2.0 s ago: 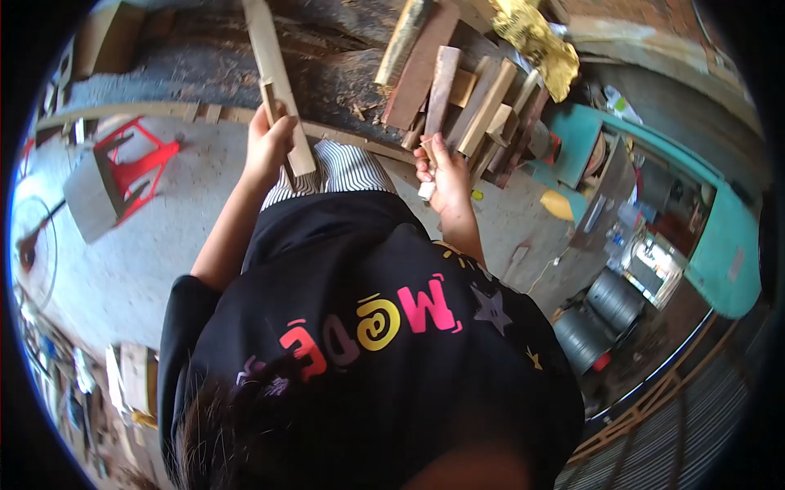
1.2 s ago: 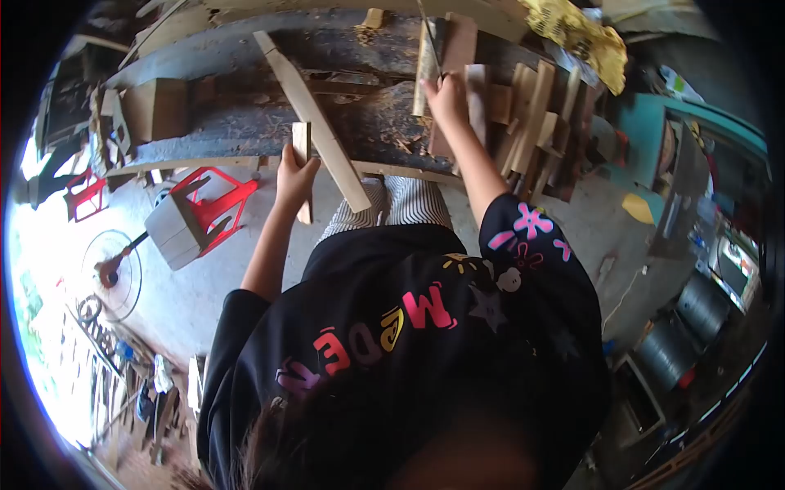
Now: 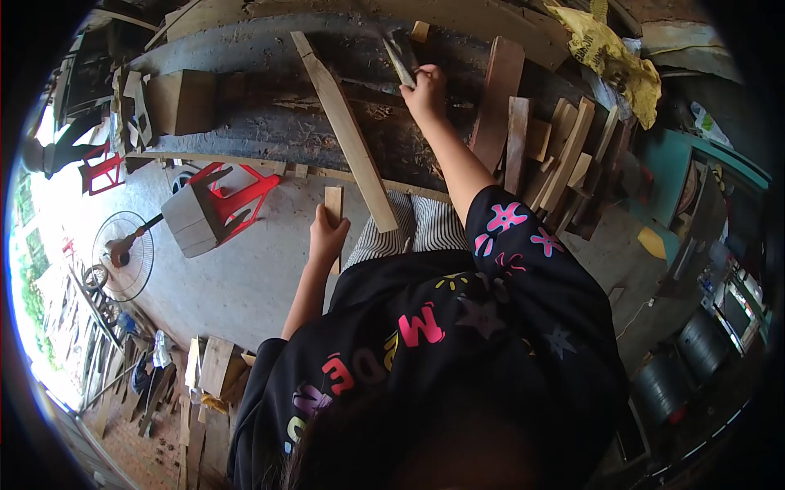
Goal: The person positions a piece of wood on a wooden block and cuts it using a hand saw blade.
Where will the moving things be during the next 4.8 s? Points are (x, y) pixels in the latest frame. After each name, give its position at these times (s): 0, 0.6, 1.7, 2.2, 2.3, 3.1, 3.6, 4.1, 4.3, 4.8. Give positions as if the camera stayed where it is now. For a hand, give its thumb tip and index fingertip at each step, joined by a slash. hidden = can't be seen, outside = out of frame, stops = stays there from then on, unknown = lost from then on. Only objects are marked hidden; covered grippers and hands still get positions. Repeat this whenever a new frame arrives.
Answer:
short light wood strip: (334, 229) (331, 139) (331, 140) (373, 97) (375, 93) stops
thin hand saw blade: (394, 55) (468, 91) (381, 61) (464, 83) (489, 76) (408, 105) (402, 95) (399, 95) (407, 106) (404, 101)
dark weathered wooden block: (404, 59) (410, 82) (408, 68) (413, 82) stops
left hand: (346, 220)/(329, 211) (357, 128)/(325, 131) (353, 125)/(325, 119) (400, 91)/(387, 76) (403, 89)/(389, 72) (371, 82)/(368, 91) (373, 84)/(365, 92) (379, 83)/(372, 88) (379, 83)/(369, 92) (380, 83)/(368, 94)
right hand: (404, 86)/(413, 75) (434, 119)/(455, 124) (405, 95)/(422, 94) (448, 104)/(450, 107) (457, 121)/(455, 125) (438, 159)/(442, 158) (433, 148)/(436, 147) (424, 149)/(427, 144) (431, 159)/(435, 157) (427, 159)/(431, 156)

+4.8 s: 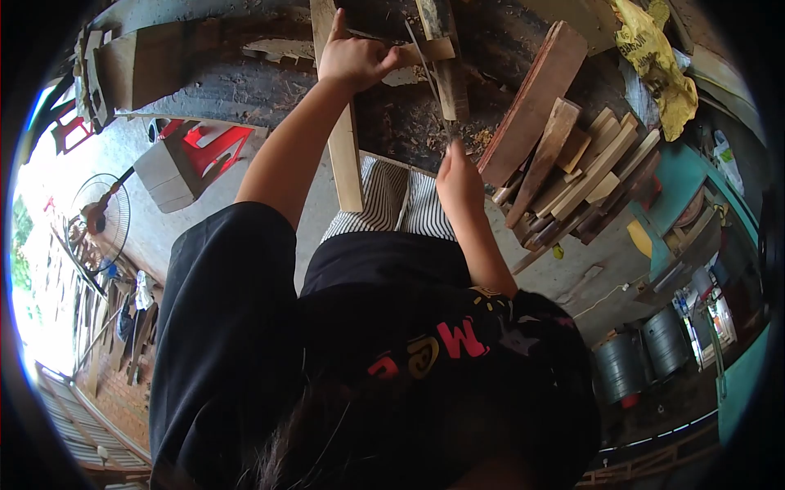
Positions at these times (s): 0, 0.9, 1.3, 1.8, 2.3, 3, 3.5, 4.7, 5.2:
thin hand saw blade: (428, 75) (419, 54) (413, 40) (412, 36) (412, 36) (430, 75) (429, 71) (425, 65) (427, 65)
right hand: (446, 154)/(450, 150) (447, 127)/(452, 126) (439, 112)/(444, 112) (426, 94)/(432, 87) (430, 88)/(435, 86) (451, 142)/(455, 149) (450, 137)/(452, 149) (441, 131)/(444, 142) (443, 138)/(443, 145)

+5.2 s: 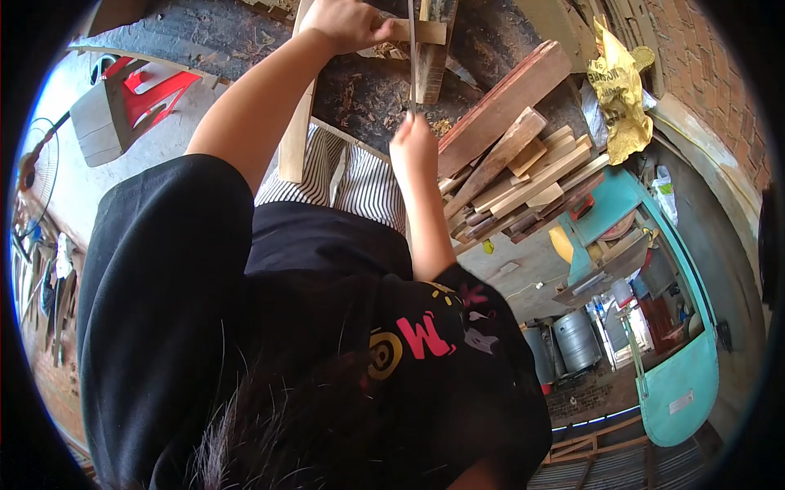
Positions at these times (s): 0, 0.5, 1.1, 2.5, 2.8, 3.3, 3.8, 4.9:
thin hand saw blade: (412, 44) (411, 46) (411, 32) (413, 48) (412, 44) (413, 48) (418, 38) (414, 27)
right hand: (407, 120)/(404, 127) (406, 117)/(405, 122) (405, 81)/(403, 85) (401, 121)/(400, 126) (399, 113)/(397, 121) (399, 118)/(398, 125) (418, 107)/(419, 118) (411, 79)/(409, 89)

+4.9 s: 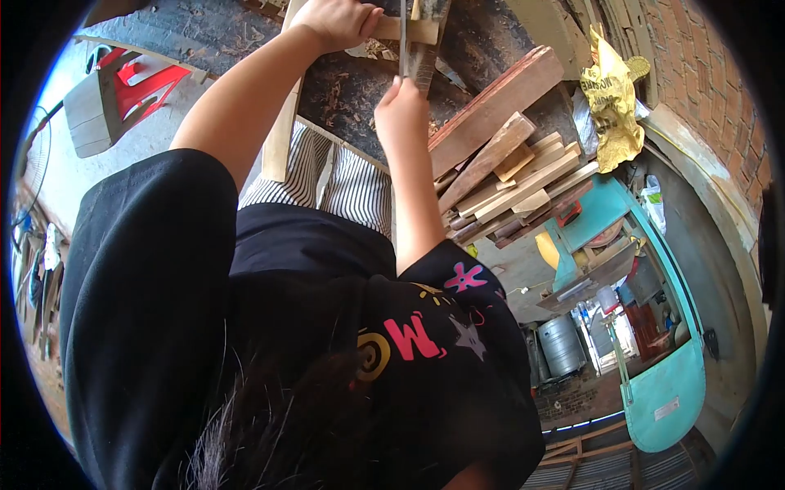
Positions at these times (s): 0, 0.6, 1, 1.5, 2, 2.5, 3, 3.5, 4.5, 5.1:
thin hand saw blade: (404, 27) (402, 44) (403, 39) (401, 38) (404, 34) (404, 33) (404, 36) (405, 40) (404, 42) (403, 26)
right hand: (397, 80)/(395, 90) (390, 108)/(386, 118) (396, 81)/(392, 91) (395, 76)/(392, 84) (401, 74)/(399, 82) (400, 86)/(397, 96) (398, 88)/(397, 100) (399, 96)/(396, 106) (397, 98)/(394, 109) (399, 65)/(400, 73)

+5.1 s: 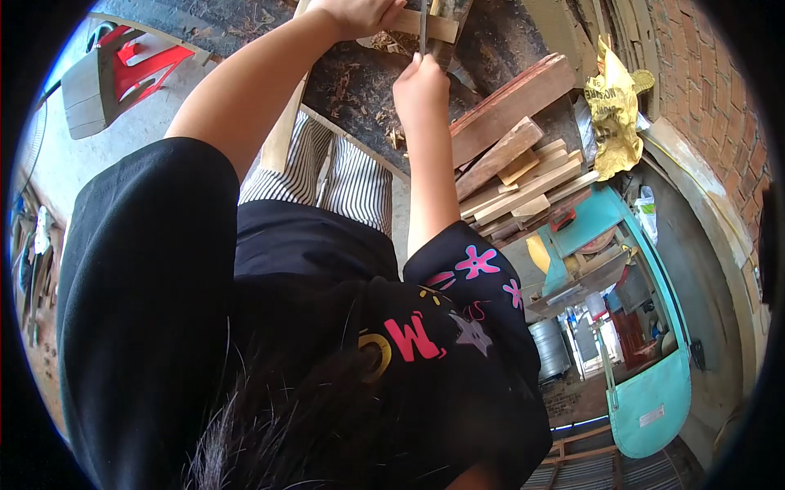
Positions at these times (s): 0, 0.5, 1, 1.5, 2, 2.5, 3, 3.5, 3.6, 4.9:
thin hand saw blade: (423, 21) (424, 14) (425, 4) (425, 9) (424, 7) (426, 13) (427, 5) (426, 16) (427, 7) (420, 54)
right hand: (415, 60)/(415, 68) (413, 75)/(410, 82) (414, 72)/(411, 79) (412, 81)/(408, 89) (412, 83)/(409, 90) (411, 81)/(408, 91) (411, 79)/(407, 90) (411, 85)/(407, 92) (417, 70)/(415, 77) (411, 126)/(410, 132)

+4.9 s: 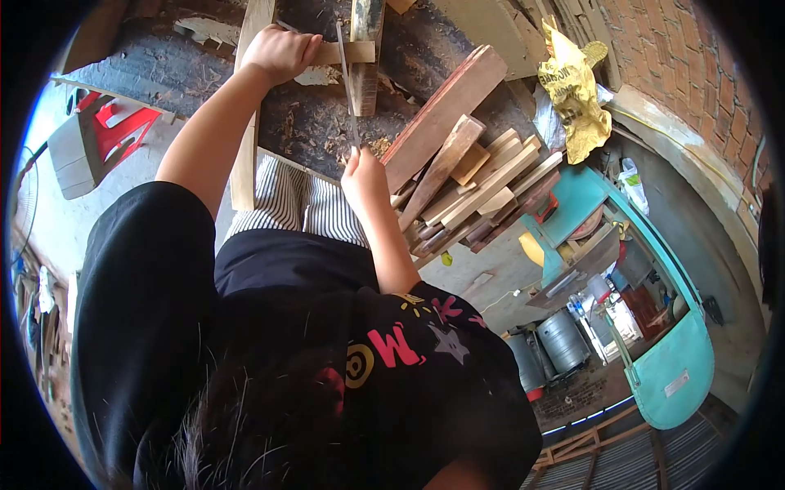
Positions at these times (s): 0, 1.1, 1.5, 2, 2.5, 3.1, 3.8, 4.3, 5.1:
thin hand saw blade: (347, 81) (346, 73) (349, 83) (345, 63) (343, 56) (348, 81) (342, 49) (339, 23) (345, 41)
right hand: (350, 149)/(353, 155) (351, 144)/(352, 151) (353, 152)/(354, 159) (351, 134)/(349, 142) (350, 125)/(349, 131) (353, 151)/(352, 161) (347, 110)/(346, 119) (341, 84)/(342, 95) (344, 102)/(341, 111)

